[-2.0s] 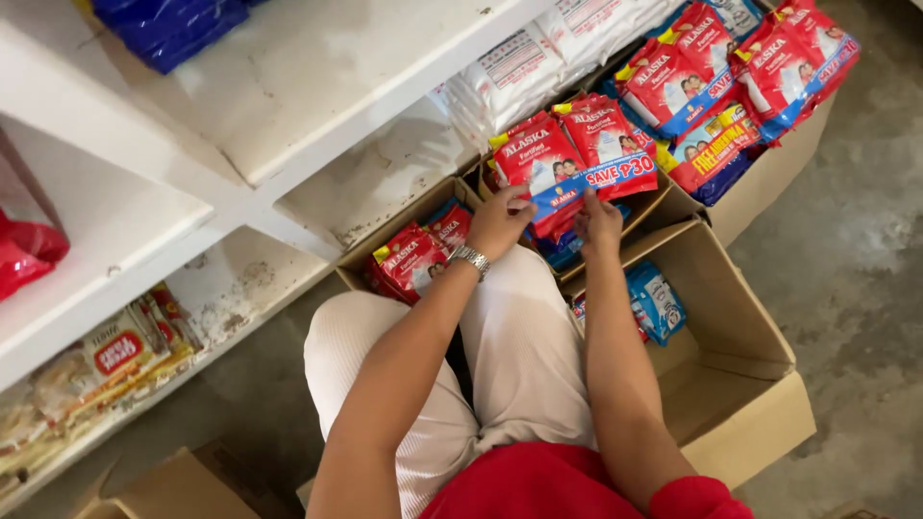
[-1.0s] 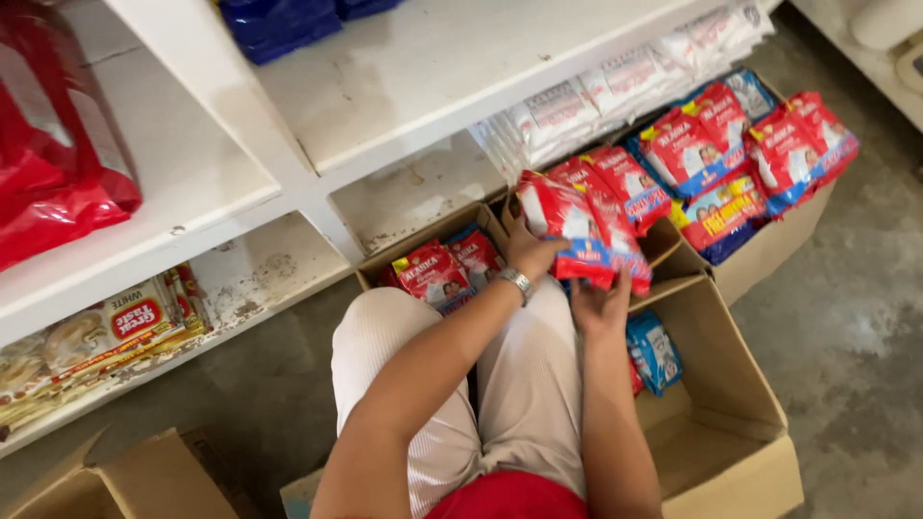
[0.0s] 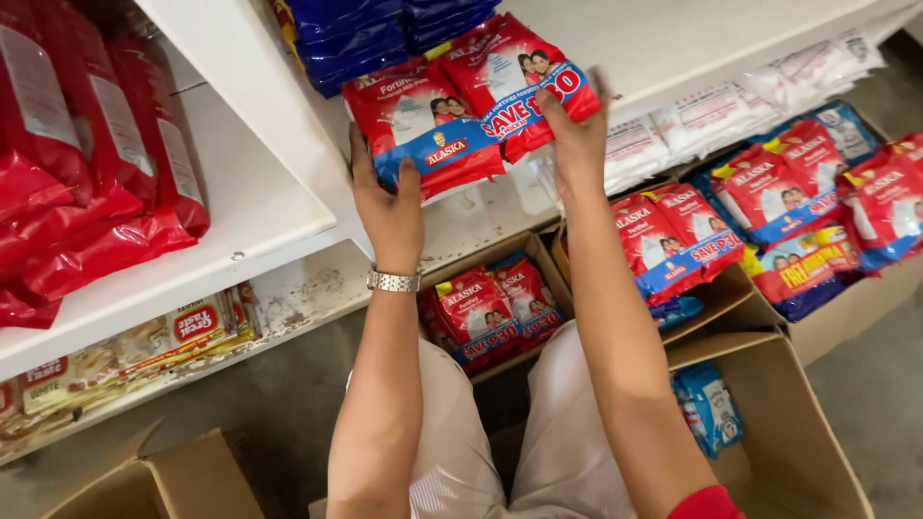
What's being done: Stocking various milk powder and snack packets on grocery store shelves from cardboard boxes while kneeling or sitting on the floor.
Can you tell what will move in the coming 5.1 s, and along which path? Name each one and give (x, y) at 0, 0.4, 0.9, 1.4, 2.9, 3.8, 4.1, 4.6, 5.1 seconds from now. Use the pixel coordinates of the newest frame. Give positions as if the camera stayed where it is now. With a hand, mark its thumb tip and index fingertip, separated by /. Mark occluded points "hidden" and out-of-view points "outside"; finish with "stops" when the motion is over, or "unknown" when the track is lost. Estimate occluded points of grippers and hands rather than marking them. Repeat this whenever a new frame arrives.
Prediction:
red Alaska milk twin pack: (469, 104) (458, 75) (442, 44) (450, 53) (430, 104) stops
red Alaska milk twin pack: (671, 238) (671, 238) (671, 238) (671, 238) (666, 223) (643, 266) (654, 263) (600, 139) (445, 57)
left hand: (406, 164)/(356, 127) (480, 157)/(420, 96) (407, 124)/(422, 67) (409, 154)/(439, 91) (587, 234)/(589, 199) (623, 273)/(612, 245) (628, 281)/(629, 250) (517, 209)/(503, 154) (403, 124)/(343, 75)
right hand: (547, 94)/(586, 66) (549, 88)/(547, 50) (501, 112)/(485, 61) (510, 113)/(466, 80) (664, 255)/(653, 261) (690, 340)/(636, 323) (695, 322)/(672, 300) (682, 180)/(674, 152) (530, 53)/(594, 17)

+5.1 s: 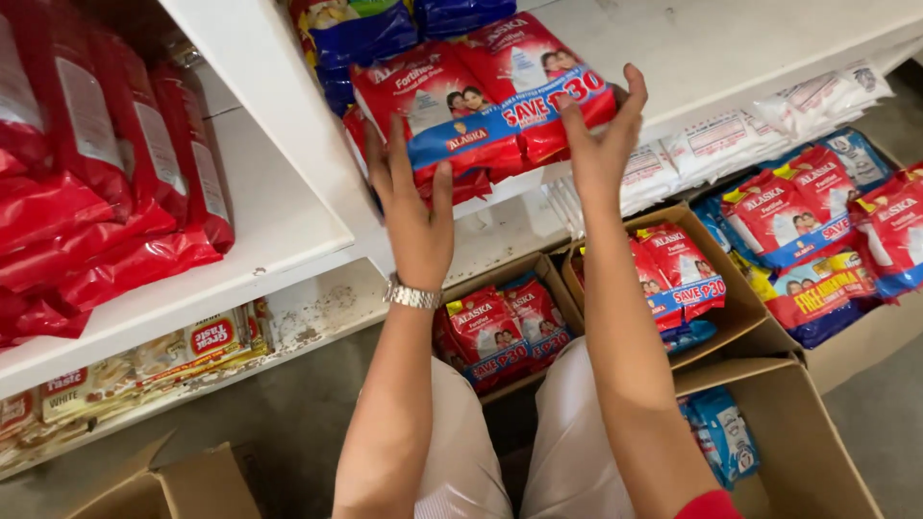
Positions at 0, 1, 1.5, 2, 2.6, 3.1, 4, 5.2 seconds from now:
red Alaska milk twin pack: (480, 98) (430, 110) (444, 101) (431, 112) (431, 112) (431, 112) (431, 112) hidden
red Alaska milk twin pack: (663, 277) (663, 277) (663, 277) (663, 277) (682, 271) (650, 306) (629, 168) (458, 81)
left hand: (442, 167)/(388, 120) (419, 187)/(420, 183) (440, 188)/(445, 158) (592, 268)/(601, 248) (636, 285)/(626, 289) (638, 306)/(626, 282) (523, 234)/(508, 165) (416, 185)/(409, 148)
right hand: (567, 99)/(632, 67) (512, 129)/(517, 88) (546, 158)/(575, 99) (669, 315)/(684, 311) (666, 295)/(655, 289) (664, 355)/(621, 358) (715, 210)/(737, 170) (555, 74)/(564, 26)

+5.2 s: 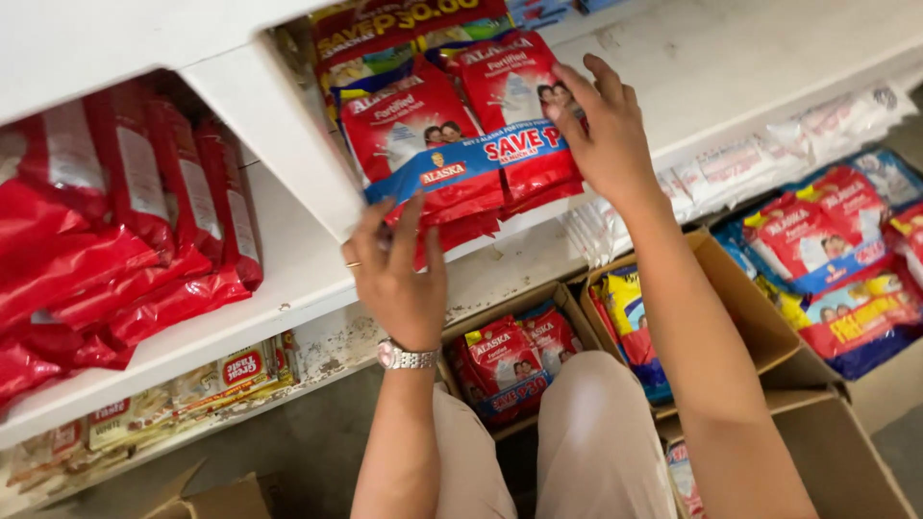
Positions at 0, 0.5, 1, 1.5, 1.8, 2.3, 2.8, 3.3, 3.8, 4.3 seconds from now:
red Alaska milk twin pack: (459, 130) (449, 129) (468, 155) stops
yellow Birch Tree pouch with attached can: (629, 317) (629, 317) (629, 317) (660, 315) (655, 316) (660, 313) (671, 325) (601, 440) (351, 414) (281, 254)
left hand: (422, 231)/(413, 197) (426, 236)/(429, 194) (571, 296)/(592, 267) (631, 298)/(651, 270) (631, 300)/(648, 274) (616, 298)/(629, 272) (610, 306)/(620, 278) (592, 461)/(550, 352) (363, 457)/(303, 401) (306, 293)/(271, 262)
right hand: (555, 111)/(562, 66) (515, 158)/(506, 107) (709, 286)/(708, 277) (682, 330)/(711, 337) (675, 330)/(685, 340) (696, 329)/(703, 335) (695, 313)/(697, 310) (692, 417)/(705, 354) (492, 402)/(510, 322) (339, 299)/(348, 257)

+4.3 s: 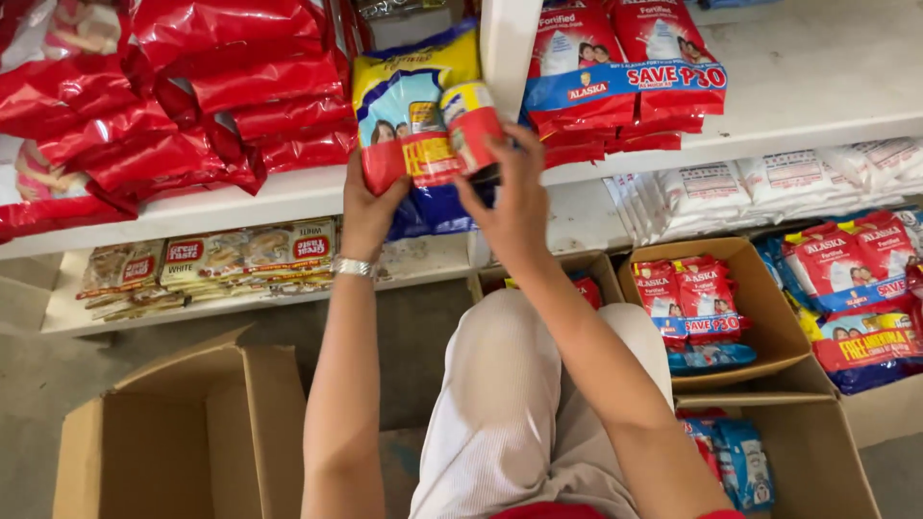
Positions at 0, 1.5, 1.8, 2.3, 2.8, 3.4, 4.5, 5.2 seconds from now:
yellow Birch Tree pouch with attached can: (421, 130) (501, 258) (585, 273) (569, 301) (418, 325) (411, 275) (390, 106) (399, 114)
left hand: (409, 186)/(382, 152) (468, 272)/(444, 245) (524, 273)/(494, 248) (526, 312)/(505, 249) (364, 312)/(376, 296) (361, 254)/(366, 244) (298, 48)/(278, 46) (359, 56)/(348, 71)
right hand: (459, 182)/(490, 139) (576, 312)/(578, 256) (621, 310)/(642, 248) (609, 263)/(610, 250) (435, 246)/(422, 212) (422, 429)/(472, 305) (404, 172)/(440, 115) (396, 169)/(432, 120)

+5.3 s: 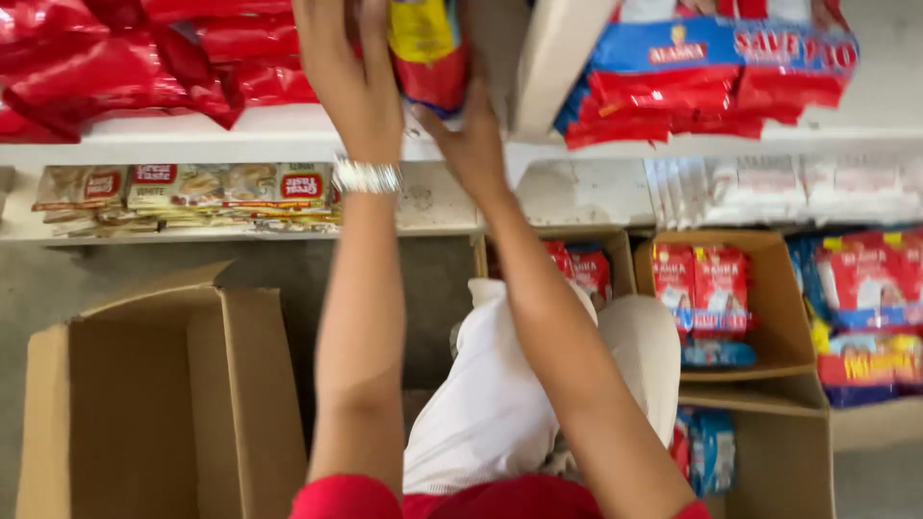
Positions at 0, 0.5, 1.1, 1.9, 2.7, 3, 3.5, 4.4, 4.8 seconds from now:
yellow Birch Tree pouch with attached can: (428, 50) (413, 91) hidden hidden hidden hidden (496, 115) stops
blue Bear Brand milk pouch: (717, 353) (717, 353) (717, 353) (717, 353) (747, 366) (698, 369) (720, 375) (781, 367) (728, 362)
left hand: outside (435, 136)/(383, 90) (421, 191)/(410, 159) (713, 274)/(723, 244) (763, 270)/(793, 248) (749, 295)/(775, 279) (709, 286)/(728, 268) (752, 361)/(761, 313) (729, 383)/(733, 324)
right hand: (423, 110)/(478, 53) (411, 107)/(467, 47) (369, 171)/(377, 132) (720, 411)/(725, 396) (745, 393)/(741, 383) (737, 381)/(732, 361) (694, 378)/(684, 363) (845, 384)/(834, 361) (804, 385)/(767, 341)

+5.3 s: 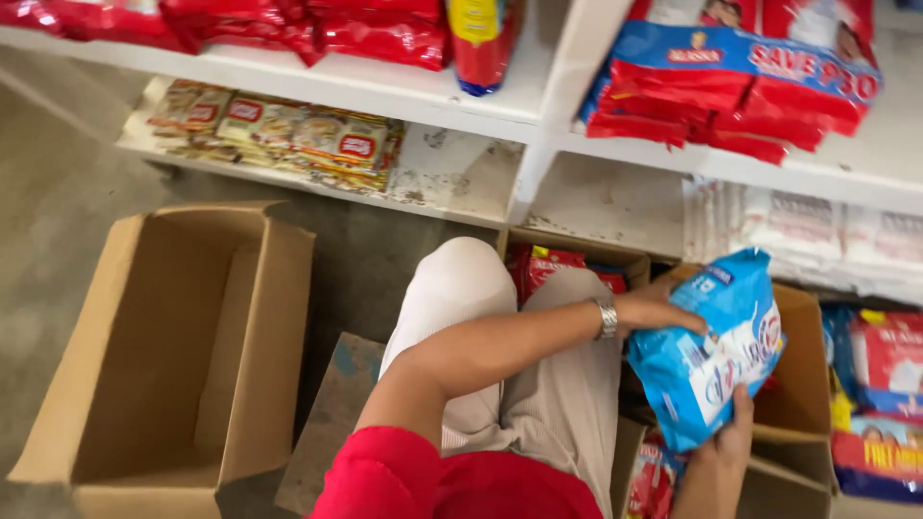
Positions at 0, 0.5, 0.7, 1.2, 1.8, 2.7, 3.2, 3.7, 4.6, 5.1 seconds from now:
blue Bear Brand milk pouch: (710, 346) (748, 370) (753, 374) (671, 310) (715, 336) (827, 180) (775, 128) (768, 127) hidden hidden
red Alaska milk twin pack: (732, 317) (732, 317) (732, 317) (732, 317) (732, 317) (732, 317) (732, 317) (732, 317) (705, 306) (708, 310)
left hand: (705, 329)/(712, 281) (703, 378)/(731, 323) (702, 382)/(715, 334) (653, 310)/(658, 289) (709, 337)/(710, 296) (775, 188)/(766, 179) (762, 144)/(756, 133) (732, 185)/(723, 178) (663, 286)/(656, 279) (693, 303)/(682, 299)
right hand: (738, 383)/(719, 362) (759, 414)/(777, 387) (798, 430)/(797, 378) (723, 386)/(718, 343) (748, 397)/(763, 364) unknown

